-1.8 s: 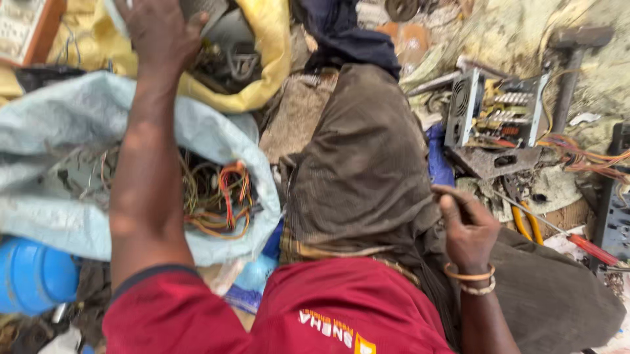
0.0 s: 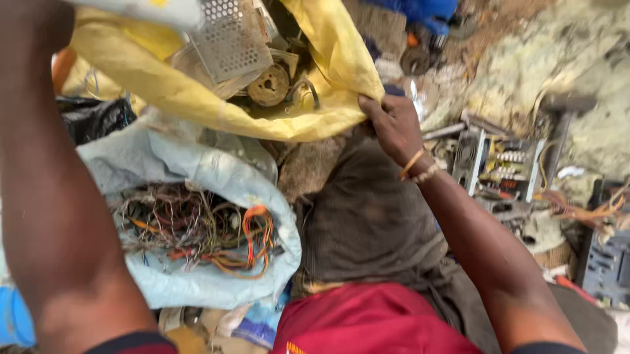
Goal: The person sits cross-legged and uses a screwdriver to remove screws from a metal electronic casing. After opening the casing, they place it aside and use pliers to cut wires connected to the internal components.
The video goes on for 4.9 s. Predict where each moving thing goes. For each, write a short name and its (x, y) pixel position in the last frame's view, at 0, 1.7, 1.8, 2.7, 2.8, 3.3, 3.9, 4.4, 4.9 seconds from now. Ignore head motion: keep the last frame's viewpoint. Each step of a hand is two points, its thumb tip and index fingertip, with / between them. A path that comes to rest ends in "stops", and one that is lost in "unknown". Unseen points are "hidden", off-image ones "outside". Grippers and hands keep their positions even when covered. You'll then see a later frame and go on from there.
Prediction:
yellow woven sack: (236, 84) (227, 76) (233, 81) (283, 108) (255, 105) (240, 58) stops
open power supply with circuit board and wires: (500, 167) (500, 167) (500, 167) (500, 167) (500, 167) (500, 167) (487, 163) (488, 167) (497, 178)
right hand: (364, 101)/(361, 113) (379, 13)/(367, 25) (361, 50)/(353, 65) (396, 89)/(394, 103) (377, 88)/(372, 97) (438, 241)/(438, 239) (512, 152)/(558, 149) (571, 215)/(601, 216) (550, 164)/(563, 161)

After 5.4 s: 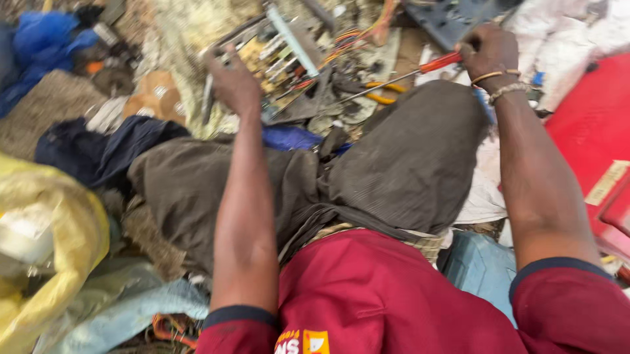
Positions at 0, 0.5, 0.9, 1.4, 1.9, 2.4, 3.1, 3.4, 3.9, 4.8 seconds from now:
open power supply with circuit board and wires: (274, 57) (264, 60) (258, 53) (274, 61) (282, 62) (283, 63) (282, 67) (287, 64) stops
blue-handled cutters: (499, 78) (499, 78) (542, 107) (351, 146) (316, 149) (308, 143) (306, 151) (310, 144) (309, 145) (324, 144)
left hand: (228, 46)/(213, 51) (214, 35)/(201, 41) (222, 24)/(174, 26) (235, 25)/(194, 30) (241, 34)/(217, 41) (239, 34)/(217, 41) (245, 42)/(232, 50) (243, 37)/(228, 49) (242, 43)/(229, 53) (231, 43)/(233, 49)
right hand: (457, 42)/(464, 41) (459, 89)/(482, 81) (539, 117)/(551, 113) (343, 178)/(334, 142) (316, 179)/(313, 151) (305, 168)/(311, 142) (310, 175)/(302, 154) (305, 165)/(308, 156) (307, 162)/(302, 160) (323, 162)/(322, 153)

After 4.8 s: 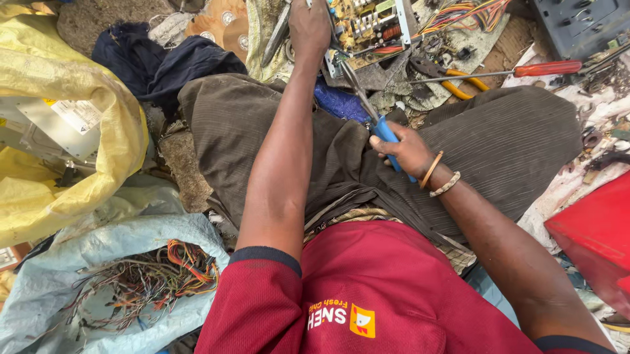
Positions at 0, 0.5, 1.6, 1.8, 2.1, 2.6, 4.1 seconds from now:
blue-handled cutters: (378, 123) (399, 131) (371, 118) (373, 116) (373, 116) (368, 115) (377, 126)
left hand: outside (354, 69)/(329, 53) (357, 36)/(342, 44) (358, 39)/(340, 43) (353, 39)/(331, 46) (355, 35)/(337, 44) (365, 29)/(341, 40)
right hand: (371, 142)/(371, 132) (396, 152)/(391, 139) (374, 126)/(358, 130) (378, 123)/(353, 125) (381, 119)/(350, 126) (374, 119)/(346, 124) (368, 141)/(364, 139)

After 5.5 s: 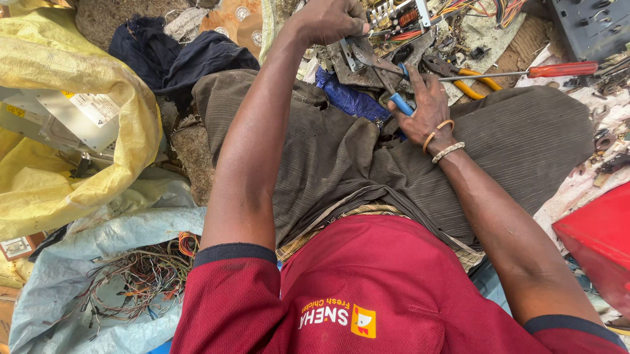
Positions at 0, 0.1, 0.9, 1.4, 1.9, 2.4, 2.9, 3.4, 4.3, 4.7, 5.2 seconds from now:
open power supply with circuit board and wires: (386, 15) (387, 14) (386, 18) (383, 17) (384, 16) (389, 20) (388, 16) (381, 14) (374, 12) (374, 8) (368, 17)
blue-handled cutters: (389, 79) (390, 76) (390, 80) (434, 118) (378, 118) (371, 108) (376, 117) (408, 129) (392, 141) (413, 135) (395, 141)
left hand: (371, 27)/(364, 27) (368, 29)/(360, 34) (372, 21)/(367, 29) (361, 32)/(352, 37) (382, 51)/(367, 43) (382, 29)/(370, 41) (380, 27)/(368, 41) (367, 54)/(359, 49) (364, 27)/(314, 4) (394, 42)/(383, 27) (339, 15)/outside
right hand: (388, 108)/(411, 66) (391, 105)/(413, 60) (398, 100)/(404, 70) (427, 133)/(410, 126) (375, 125)/(359, 129) (383, 104)/(346, 110) (380, 118)/(353, 128) (411, 128)/(381, 132) (389, 141)/(369, 147) (407, 140)/(386, 140) (383, 143)/(371, 147)

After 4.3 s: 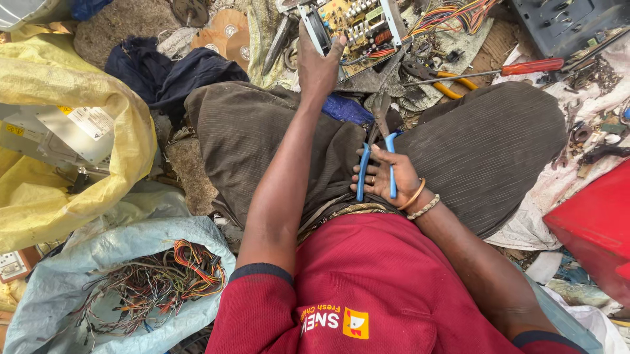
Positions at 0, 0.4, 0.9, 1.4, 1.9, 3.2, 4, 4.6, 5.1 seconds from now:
open power supply with circuit board and wires: (354, 26) (354, 21) (348, 29) (351, 29) (363, 22) (367, 39) (378, 27) (387, 29) (381, 28)
blue-handled cutters: (379, 143) (399, 136) (382, 143) (369, 141) stops
red-handled screwdriver: (508, 70) (508, 70) (508, 70) (508, 70) (508, 70) (510, 25) (362, 92) (342, 68) (330, 71)
dark grey plastic casing: (571, 24) (571, 24) (571, 24) (571, 24) outside (530, 20) stops
left hand: (346, 39)/(299, 21) (374, 51)/(364, 38) (321, 29)/(292, 14) (333, 46)/(310, 30) (356, 57)/(308, 15) (341, 216)/(331, 197) (379, 73)/(384, 52) (376, 65)/(377, 56) (377, 70)/(379, 61)
right hand: (377, 144)/(358, 151) (393, 142)/(374, 143) (371, 146)/(360, 150) (549, 57)/(575, 32) (559, 68)/(545, 47) (513, 58)/(519, 28) (387, 91)/(393, 64) (359, 63)/(377, 44) (323, 58)/(350, 45)

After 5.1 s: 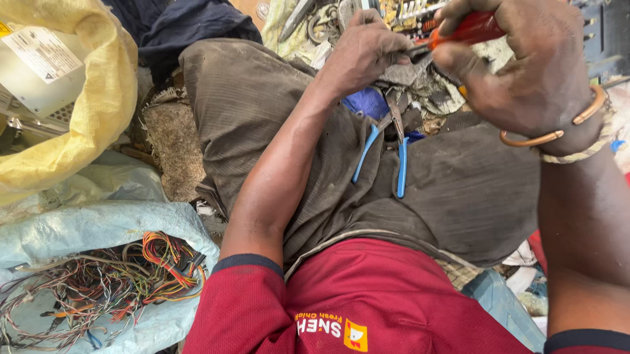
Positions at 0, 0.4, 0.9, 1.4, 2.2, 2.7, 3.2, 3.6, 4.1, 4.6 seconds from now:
open power supply with circuit board and wires: (413, 16) (408, 20) (410, 14) (417, 4) (425, 19) (423, 17) (408, 14) (406, 30) (411, 27) (418, 24)
red-handled screwdriver: (448, 34) (422, 56) (425, 47) (442, 62) (468, 46) (449, 39) (451, 37) (452, 35) (455, 31) (399, 28)
left hand: (409, 61)/(412, 51) (397, 72)/(404, 65) (406, 69)/(407, 65) (414, 71)/(410, 67) (423, 60)/(426, 55) (419, 62)/(420, 46) (415, 57)/(408, 42) (408, 63)/(414, 39) (411, 63)/(411, 45) (406, 39)/(405, 23)
right hand: (432, 17)/(466, 8) (506, 16)/(462, 45) (496, 12)/(466, 46) (434, 47)/(436, 52) (479, 68)/(486, 48) (460, 66)/(465, 36) unknown

